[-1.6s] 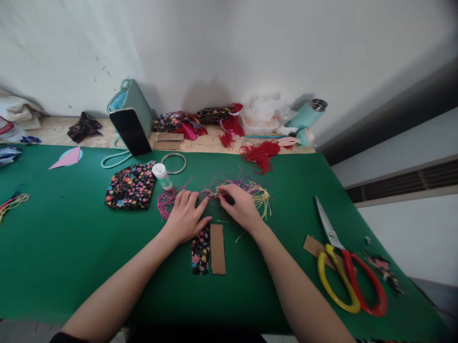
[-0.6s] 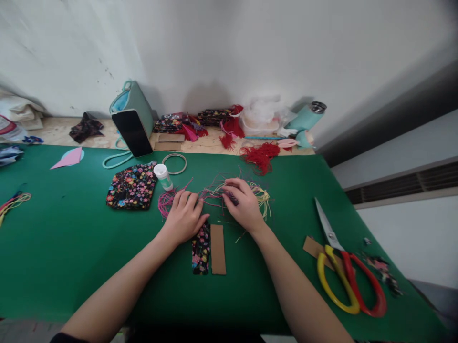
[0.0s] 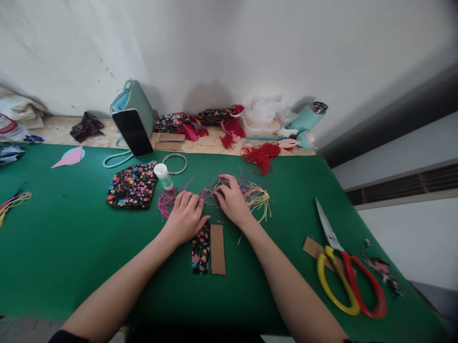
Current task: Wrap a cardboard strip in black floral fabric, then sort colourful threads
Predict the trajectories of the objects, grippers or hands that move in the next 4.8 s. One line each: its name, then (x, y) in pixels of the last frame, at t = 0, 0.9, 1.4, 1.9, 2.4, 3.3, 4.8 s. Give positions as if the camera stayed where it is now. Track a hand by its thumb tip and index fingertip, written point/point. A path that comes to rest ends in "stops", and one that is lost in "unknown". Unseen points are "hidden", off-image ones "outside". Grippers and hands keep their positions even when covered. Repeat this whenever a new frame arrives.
yellow and purple thread bundle: (250, 196) (249, 197) (251, 197) (250, 198) (248, 198) (243, 198) (240, 199)
left hand: (207, 216)/(204, 201) (207, 214)/(203, 201) (209, 215)/(211, 199) (209, 214)/(209, 197) (203, 207)/(205, 196) (191, 199)/(192, 197) (195, 200)/(200, 198)
right hand: (217, 191)/(213, 194) (229, 187)/(226, 189) (222, 194)/(220, 198) (228, 192)/(225, 195) (233, 190)/(231, 194) (241, 187)/(242, 187) (241, 188)/(242, 187)

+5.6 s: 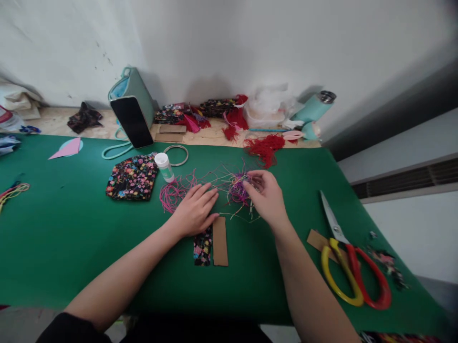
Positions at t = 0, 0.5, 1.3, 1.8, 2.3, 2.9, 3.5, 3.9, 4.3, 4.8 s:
yellow and purple thread bundle: (244, 189) (248, 187) (249, 191) (252, 190) (256, 193) (260, 192) (259, 190) (268, 191) stops
left hand: (217, 214)/(219, 196) (211, 207)/(212, 193) (210, 202)/(208, 186) (211, 201)/(207, 186) (211, 203)/(207, 187) (214, 209)/(207, 187) (214, 212)/(207, 189) (214, 209)/(207, 188) (216, 210)/(207, 188) (220, 212)/(209, 189)
right hand: (244, 182)/(248, 177) (231, 192)/(231, 181) (242, 191)/(237, 192) (253, 190)/(246, 191) (262, 190)/(259, 194) (286, 180)/(286, 179) (242, 188)/(238, 186) (231, 191)/(231, 194) (230, 197)/(235, 199) (242, 194)/(237, 197)

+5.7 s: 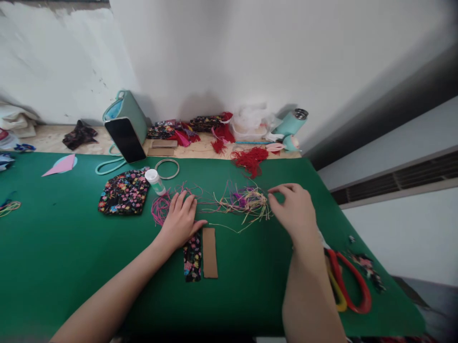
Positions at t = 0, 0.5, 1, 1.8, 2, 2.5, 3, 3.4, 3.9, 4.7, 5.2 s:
few pale yellow thread strands: hidden (212, 202) (205, 209) (201, 212) (201, 212) (201, 209) (195, 207) (198, 211) (200, 206) (199, 209) (200, 210)
left hand: (204, 219)/(198, 201) (198, 214)/(198, 201) (202, 209)/(202, 207) (192, 203)/(192, 208) (190, 203)/(190, 208) (185, 200)/(185, 205) (180, 196)/(177, 202) (184, 199)/(181, 203) (181, 195)/(176, 203) (184, 200)/(180, 208) (188, 201)/(183, 209)
right hand: (271, 192)/(268, 193) (223, 202)/(222, 205) (209, 213)/(205, 216) (210, 212)/(208, 218) (210, 212)/(209, 217) (212, 210)/(214, 215) (231, 201)/(226, 194) (206, 216)/(203, 215) (222, 205)/(223, 210) (213, 214)/(212, 202) (206, 213)/(204, 217)

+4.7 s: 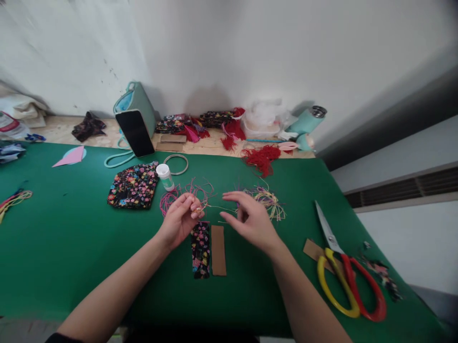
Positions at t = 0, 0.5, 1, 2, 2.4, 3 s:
left hand: (196, 196)/(191, 204) (200, 198)/(194, 205) (201, 199)/(196, 205) stops
right hand: (224, 212)/(223, 199) (217, 210)/(215, 215) (216, 216)/(216, 209) (232, 202)/(229, 204) (228, 211)/(219, 192) (220, 214)/(219, 220)

